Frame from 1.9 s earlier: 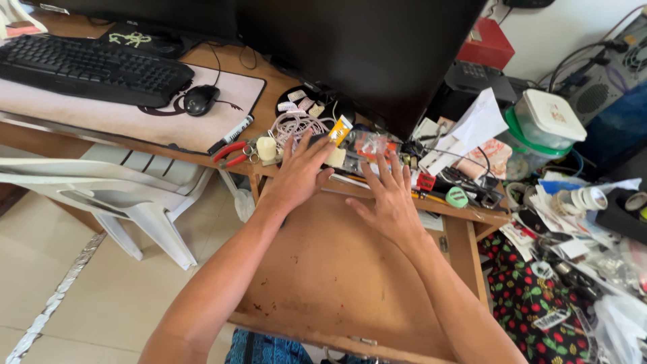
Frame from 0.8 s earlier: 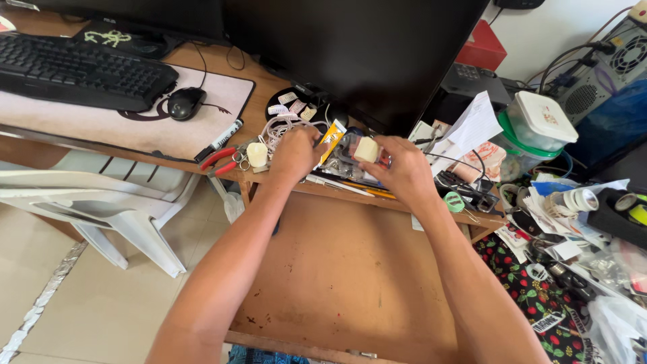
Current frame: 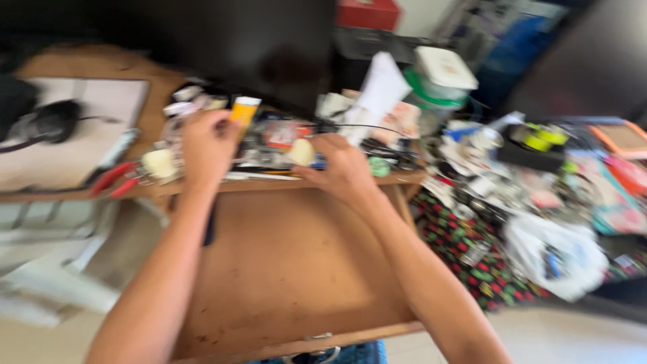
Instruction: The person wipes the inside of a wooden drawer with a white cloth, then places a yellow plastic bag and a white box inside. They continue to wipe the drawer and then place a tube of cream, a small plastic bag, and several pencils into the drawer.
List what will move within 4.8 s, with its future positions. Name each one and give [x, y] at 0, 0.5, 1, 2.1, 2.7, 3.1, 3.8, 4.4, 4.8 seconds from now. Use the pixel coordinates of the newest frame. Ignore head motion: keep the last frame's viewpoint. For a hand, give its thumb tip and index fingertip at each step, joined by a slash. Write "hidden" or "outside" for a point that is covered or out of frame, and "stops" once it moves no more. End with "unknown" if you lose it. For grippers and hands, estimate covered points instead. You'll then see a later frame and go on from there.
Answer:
yellow ointment tube: [242, 114] [368, 163] [393, 194] [286, 211] [246, 225] [237, 219] [219, 210] [213, 202] [213, 202]
cream plastic socket fitting: [301, 153] [416, 179] [488, 218] [491, 229] stops
left hand: [240, 124]/[231, 118] [364, 167]/[358, 158] [389, 197]/[384, 188] [268, 229]/[271, 210] [226, 245]/[223, 237] [214, 232]/[201, 222] [211, 232]/[203, 229] [216, 214]/[209, 210] [227, 214]/[220, 207]
right hand: [297, 170]/[311, 144] [407, 197]/[426, 174] [475, 223]/[494, 217] [305, 204]/[303, 213] [250, 219]/[254, 211] [234, 242]/[245, 229] [226, 228]/[225, 212] [227, 221]/[213, 201] [184, 188]/[176, 167]

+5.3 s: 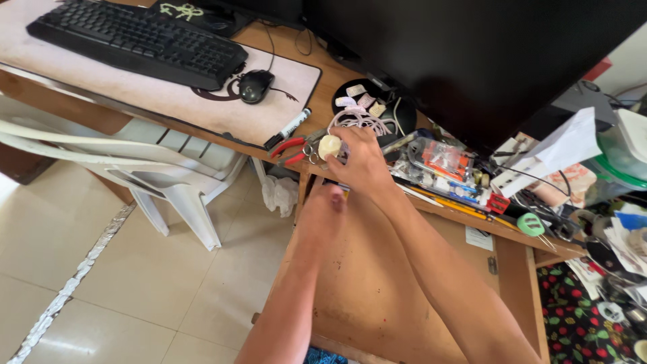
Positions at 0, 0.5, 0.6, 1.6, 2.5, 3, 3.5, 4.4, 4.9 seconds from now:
small cream-white bottle: [330, 148] [365, 218] [363, 215] [354, 200] stops
small clear plastic bag: [443, 157] [443, 157] [443, 157] [443, 157] [443, 157] [443, 157] [446, 163] [388, 226] [374, 247]
orange and black packet: [448, 162] [448, 162] [448, 162] [448, 162] [448, 162] [448, 162] [448, 162] [431, 157] [433, 161]
left hand: [341, 198]/[339, 196] [338, 220]/[337, 211] [338, 223]/[336, 213] [360, 207]/[356, 196] [371, 144]/[360, 113] [430, 191]/[434, 159] [433, 163]/[432, 159] [376, 217]/[382, 211] [362, 231]/[362, 219]
right hand: [330, 158]/[332, 131] [365, 228]/[366, 211] [362, 224]/[364, 209] [360, 229]/[368, 207] [433, 244]/[471, 209] [439, 245]/[476, 209] [459, 227]/[482, 208] [442, 175]/[446, 149] [441, 180]/[445, 161]

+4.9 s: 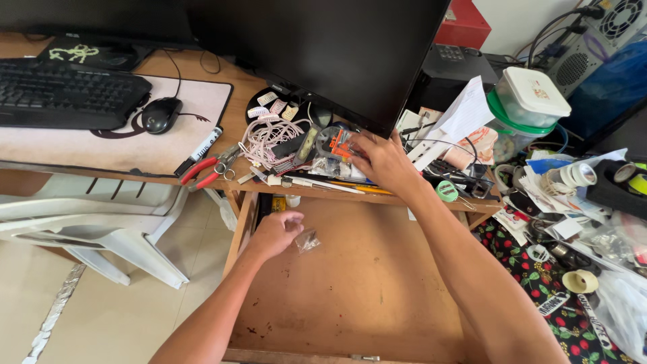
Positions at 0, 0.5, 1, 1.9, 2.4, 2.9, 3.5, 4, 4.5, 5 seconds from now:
small clear plastic bag: [307, 242] [307, 242] [307, 242] [309, 239] [306, 230] [313, 203] stops
orange and black packet: [342, 145] [344, 153] [348, 164] [334, 227] [332, 224] [324, 219] [315, 215] stops
small blue and white blade pack: hidden hidden [352, 256] [352, 256] [352, 256] [352, 256] [352, 256] [352, 256] [352, 256] [340, 238]
left hand: [302, 228]/[302, 216] [326, 198]/[327, 199] [324, 171]/[319, 176] [305, 247]/[305, 233] [301, 235]/[298, 230] [303, 219]/[306, 211] [310, 237]/[301, 222] [309, 237]/[298, 226] [306, 229]/[310, 221] [341, 238]/[342, 236]
right hand: [352, 161]/[351, 142] [346, 169]/[350, 152] [353, 180]/[357, 161] [347, 229]/[348, 219] [340, 238]/[344, 224] [329, 231]/[333, 219] [320, 232]/[322, 222] [337, 225]/[341, 214] [405, 315]/[413, 312] [419, 337]/[414, 328]

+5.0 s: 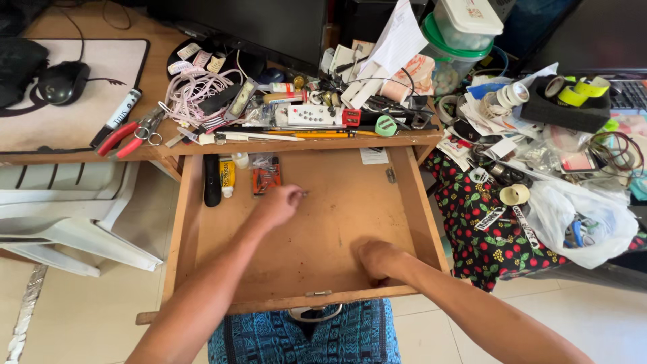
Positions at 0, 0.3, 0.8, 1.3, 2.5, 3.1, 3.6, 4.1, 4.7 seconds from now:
small blue and white blade pack: [296, 197] [297, 199] [246, 180] [250, 189] [242, 182] stops
left hand: [300, 198]/[302, 195] [290, 190]/[294, 192] [245, 176]/[246, 170] [243, 190]/[247, 182] [305, 214]/[312, 204] [306, 203]/[309, 195] [245, 194]/[255, 190] [254, 198]/[260, 196] [261, 189]/[261, 184]
right hand: [382, 280]/[378, 273] [378, 264]/[379, 258] [389, 272]/[388, 261] [390, 282]/[391, 281] [324, 208]/[319, 206] [320, 200]/[315, 199] [274, 196]/[271, 180] [275, 192]/[270, 185] [273, 186]/[268, 174]

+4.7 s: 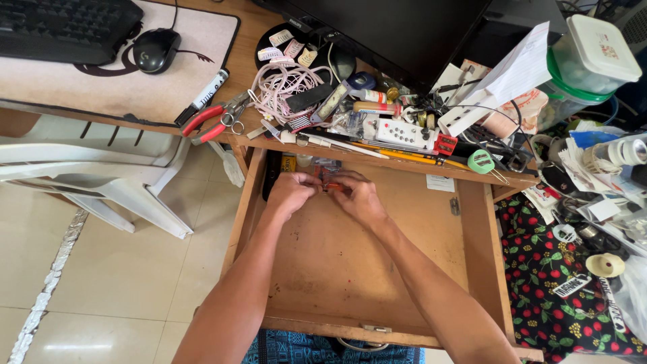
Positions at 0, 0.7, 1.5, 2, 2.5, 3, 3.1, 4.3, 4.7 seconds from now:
orange and black packet: [328, 181] [327, 181] [327, 177] [331, 184] [335, 187] stops
left hand: [319, 191]/[318, 185] [317, 189]/[318, 183] [320, 184]/[322, 179] [325, 189]/[328, 182] [334, 189]/[333, 187] [329, 191]/[332, 184] [332, 185]/[333, 179] [331, 205]/[330, 204] [332, 200]/[328, 199]
right hand: [335, 191]/[331, 178] [333, 185]/[335, 175] [336, 179]/[336, 171] [341, 181]/[339, 177] [340, 185]/[338, 182] [339, 187]/[337, 184] [339, 189]/[337, 185] [345, 194]/[342, 188] [343, 194]/[339, 190]

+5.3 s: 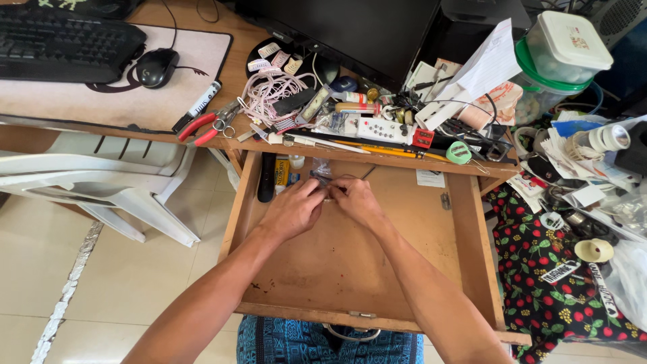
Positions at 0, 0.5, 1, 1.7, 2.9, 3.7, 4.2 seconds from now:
clear bag of small metal parts: [332, 123] [332, 123] [332, 123] [332, 123] [321, 117] [318, 199] [318, 203]
left hand: [318, 205]/[325, 194] [322, 198]/[317, 193] [320, 201]/[315, 193] [325, 120]/[314, 124] [297, 111]/[303, 105] [316, 220]/[314, 199] [311, 217]/[317, 208]

